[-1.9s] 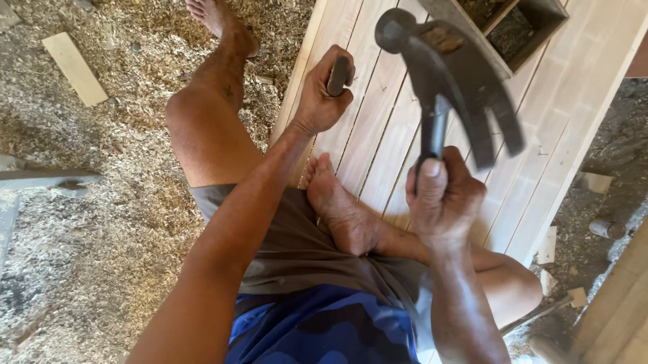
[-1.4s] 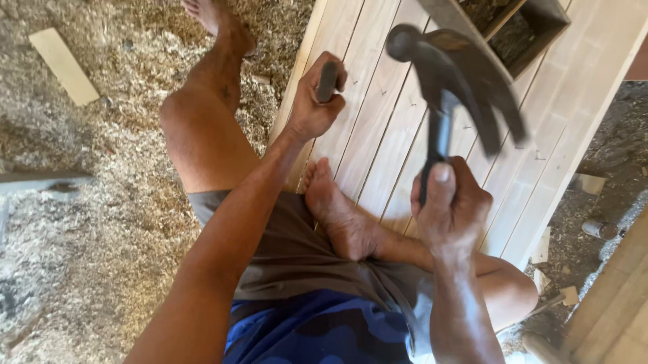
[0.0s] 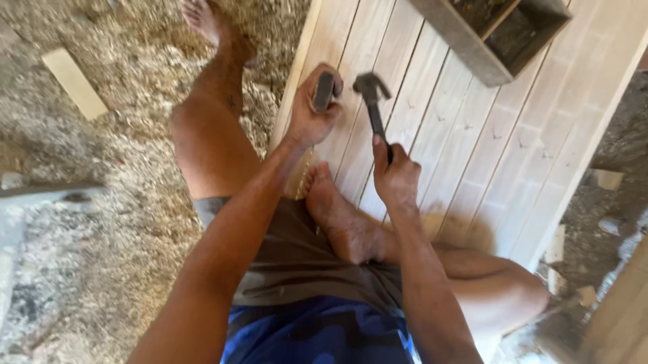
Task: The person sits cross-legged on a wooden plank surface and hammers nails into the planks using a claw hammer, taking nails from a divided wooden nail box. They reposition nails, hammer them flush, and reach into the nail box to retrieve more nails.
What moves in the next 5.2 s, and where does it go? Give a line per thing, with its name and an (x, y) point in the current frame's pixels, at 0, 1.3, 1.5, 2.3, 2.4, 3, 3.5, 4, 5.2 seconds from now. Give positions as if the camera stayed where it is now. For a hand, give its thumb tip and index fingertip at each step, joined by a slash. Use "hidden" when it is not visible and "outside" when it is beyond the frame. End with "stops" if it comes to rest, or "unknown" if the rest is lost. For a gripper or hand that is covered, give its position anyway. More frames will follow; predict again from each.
claw hammer: (374, 111) (623, 203) (642, 206) outside outside outside (611, 216) (564, 191) outside
rusty metal wedge bar: (323, 92) (619, 123) (605, 121) (635, 127) (644, 117) (633, 125) (626, 127) (632, 125) (620, 125)
left hand: (326, 103)/(329, 86) (616, 137)/(618, 131) (599, 134)/(599, 131) (635, 143)/(647, 127) (631, 142)/outside (627, 147)/(642, 125) (610, 149)/(633, 125) (617, 148)/(641, 123) (600, 145)/(630, 119)
right hand: (375, 134)/(382, 156) (612, 222)/(573, 232) (632, 226)/(589, 235) outside outside outside (578, 233)/(550, 241) (553, 214)/(536, 227) outside

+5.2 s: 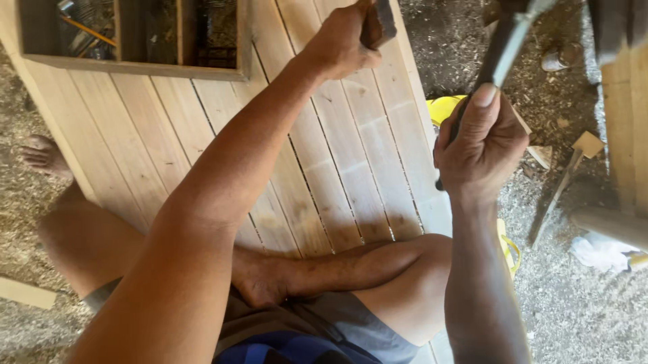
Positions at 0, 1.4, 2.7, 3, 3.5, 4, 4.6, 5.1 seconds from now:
claw hammer: (506, 45) (351, 123) (389, 63) (324, 129) (323, 128) (325, 137) (406, 173) (302, 133)
rusty metal wedge bar: (376, 27) (353, 21) (324, 34) (325, 31) (322, 31) (248, 46) (269, 38) (246, 37)
left hand: (378, 55)/(377, 16) (371, 54)/(365, 7) (336, 70)/(331, 14) (340, 73)/(336, 23) (340, 60)/(333, 10) (276, 78)/(262, 49) (291, 71)/(280, 47) (274, 68)/(264, 39)
right hand: (488, 98)/(452, 124) (353, 150)/(365, 164) (398, 130)/(403, 158) (331, 151)/(345, 164) (331, 154)/(346, 170) (330, 161)/(343, 179) (346, 204)/(345, 209) (301, 169)/(318, 174)

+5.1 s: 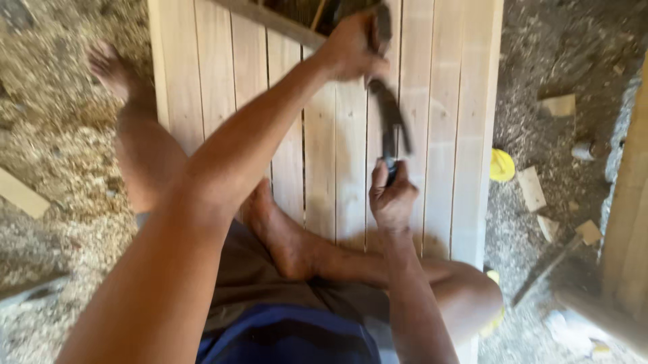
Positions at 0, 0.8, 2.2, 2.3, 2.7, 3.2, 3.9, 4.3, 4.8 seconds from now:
claw hammer: (390, 131) (390, 127) (341, 138) (349, 134) (345, 145) (350, 151) (325, 112) (280, 130) (329, 104)
rusty metal wedge bar: (379, 33) (355, 37) (367, 42) (366, 42) (364, 35) (271, 85) (193, 114) (213, 126) (208, 126)
left hand: (390, 68)/(391, 41) (365, 73)/(367, 15) (368, 77)/(380, 29) (369, 76)/(381, 33) (367, 65)/(375, 27) (296, 95)/(283, 70) (217, 129)/(207, 113) (226, 141)/(221, 124) (226, 140)/(218, 120)
right hand: (380, 162)/(386, 173) (393, 158)/(386, 182) (348, 165)/(356, 183) (352, 165)/(359, 179) (345, 173)/(359, 185) (351, 175)/(362, 193) (329, 153)/(331, 186) (269, 188)/(287, 191) (307, 178)/(311, 181)

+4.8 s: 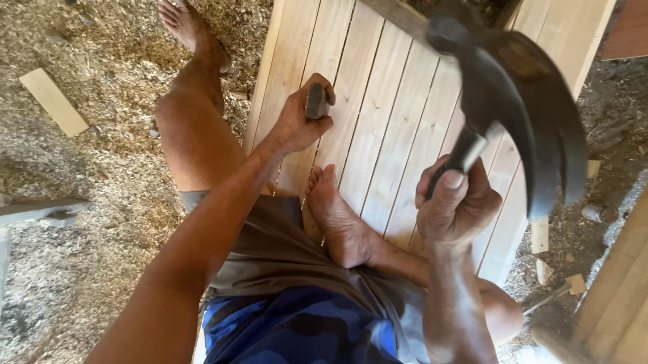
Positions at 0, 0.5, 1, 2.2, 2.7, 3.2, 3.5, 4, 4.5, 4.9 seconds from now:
claw hammer: (486, 121) (400, 109) (373, 160) (429, 133) (391, 130) (375, 108) (372, 115) (425, 97) (409, 105) (431, 97)
rusty metal wedge bar: (316, 102) (317, 102) (320, 121) (345, 139) (347, 139) (326, 100) (308, 106) (277, 95) (329, 91) (357, 79)
left hand: (326, 120)/(329, 100) (327, 120)/(329, 101) (335, 132)/(337, 113) (363, 151)/(361, 132) (362, 151)/(360, 129) (338, 106)/(329, 87) (321, 115)/(311, 97) (291, 100)/(275, 82) (325, 102)/(328, 77) (392, 86)/(409, 54)
right hand: (445, 181)/(428, 183) (392, 147)/(395, 159) (376, 181)/(382, 197) (415, 162)/(412, 171) (391, 155)/(398, 177) (372, 127)/(392, 144) (371, 130)/(393, 154) (426, 118)/(427, 156) (414, 121)/(433, 149) (438, 113)/(444, 135)

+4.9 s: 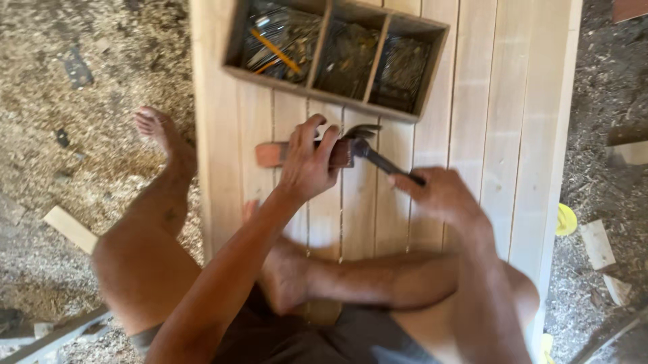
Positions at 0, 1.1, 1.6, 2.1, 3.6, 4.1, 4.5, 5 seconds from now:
claw hammer: (379, 160) (386, 151) (408, 59) (486, 47) (594, 73) (604, 70) (563, 70) (564, 73)
rusty metal wedge bar: (304, 154) (303, 111) (315, 139) (321, 162) stops
small steel nail: hidden hidden hidden hidden (557, 23) (545, 44) (535, 51) (532, 54)
left hand: (335, 158)/(336, 128) (354, 118)/(366, 77) (350, 172)/(370, 118) outside (541, 34)/(557, 24) (536, 46)/(541, 44) (520, 52)/(540, 47) (517, 56)/(530, 55)
right hand: (387, 179)/(408, 193) (384, 175)/(409, 180) (411, 83)/(443, 93) (480, 73)/(488, 86) (571, 90)/(552, 118) (581, 89)/(562, 115) (547, 95)/(537, 119) (545, 93)/(537, 120)

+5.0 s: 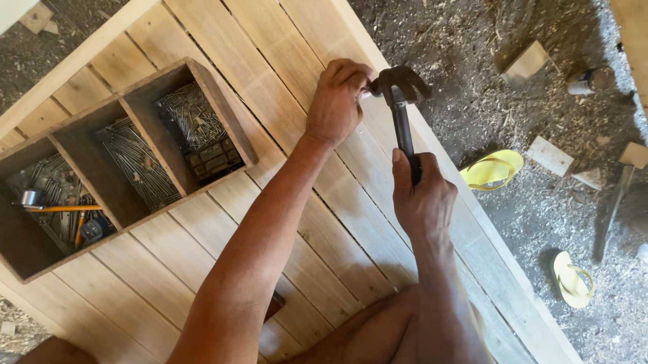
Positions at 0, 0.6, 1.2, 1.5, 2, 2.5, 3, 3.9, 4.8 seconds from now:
claw hammer: (401, 119) (341, 133) (333, 140) (380, 123) (377, 135) (406, 124) (415, 137) (418, 140) (323, 154)
small steel nail: hidden hidden hidden hidden (321, 103) (339, 113) (340, 114) (341, 113) (332, 113)
left hand: (357, 93)/(366, 87) (208, 123)/(204, 106) (192, 99)/(189, 97) (254, 113)/(261, 101) (320, 104)/(321, 99) (333, 112)/(338, 108) (328, 122)/(337, 110) (331, 120)/(340, 114) (212, 118)/(216, 108)
right hand: (397, 153)/(410, 172) (340, 173)/(362, 179) (335, 180)/(356, 182) (366, 165)/(385, 177) (370, 173)/(388, 182) (388, 166)/(401, 178) (390, 177)/(405, 194) (389, 177)/(401, 192) (329, 190)/(347, 193)

